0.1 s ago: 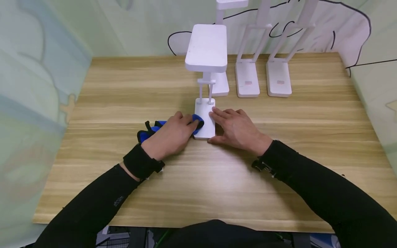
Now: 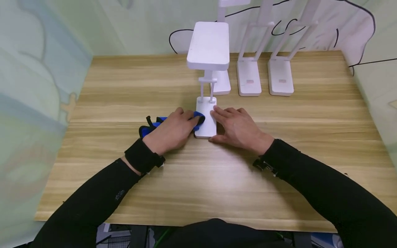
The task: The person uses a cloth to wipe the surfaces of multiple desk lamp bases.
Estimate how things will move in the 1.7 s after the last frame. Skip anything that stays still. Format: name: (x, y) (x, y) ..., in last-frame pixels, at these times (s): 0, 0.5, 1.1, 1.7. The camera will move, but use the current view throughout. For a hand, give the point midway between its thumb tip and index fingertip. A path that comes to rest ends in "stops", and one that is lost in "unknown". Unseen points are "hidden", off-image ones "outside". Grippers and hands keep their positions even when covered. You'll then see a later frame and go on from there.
blue cleaning cloth: (164, 123) (168, 121) (169, 118) (180, 121)
left hand: (201, 123) (205, 120) (205, 117) (191, 104)

